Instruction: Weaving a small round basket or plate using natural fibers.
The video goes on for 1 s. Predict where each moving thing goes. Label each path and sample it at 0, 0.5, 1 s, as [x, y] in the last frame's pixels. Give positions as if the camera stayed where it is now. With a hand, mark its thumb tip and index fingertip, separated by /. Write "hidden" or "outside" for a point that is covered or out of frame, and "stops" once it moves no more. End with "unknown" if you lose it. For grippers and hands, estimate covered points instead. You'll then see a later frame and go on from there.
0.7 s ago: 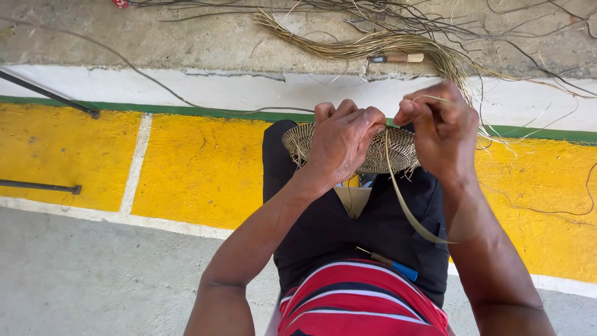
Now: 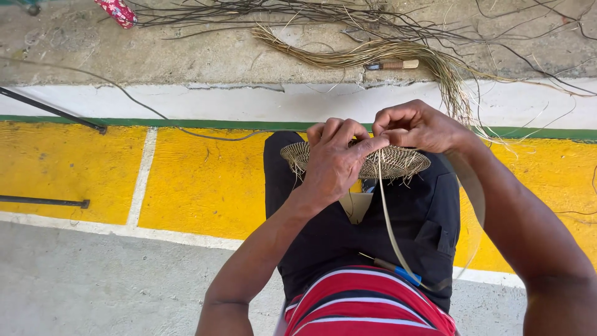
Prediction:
pale flat weaving fiber strand: [431, 287] [424, 173] [384, 102]
left hand: [369, 153]/[388, 142] [373, 142]/[388, 128] [373, 132]/[387, 123]
right hand: [386, 139]/[379, 136] [384, 119]/[376, 118] [395, 46]/[390, 69]

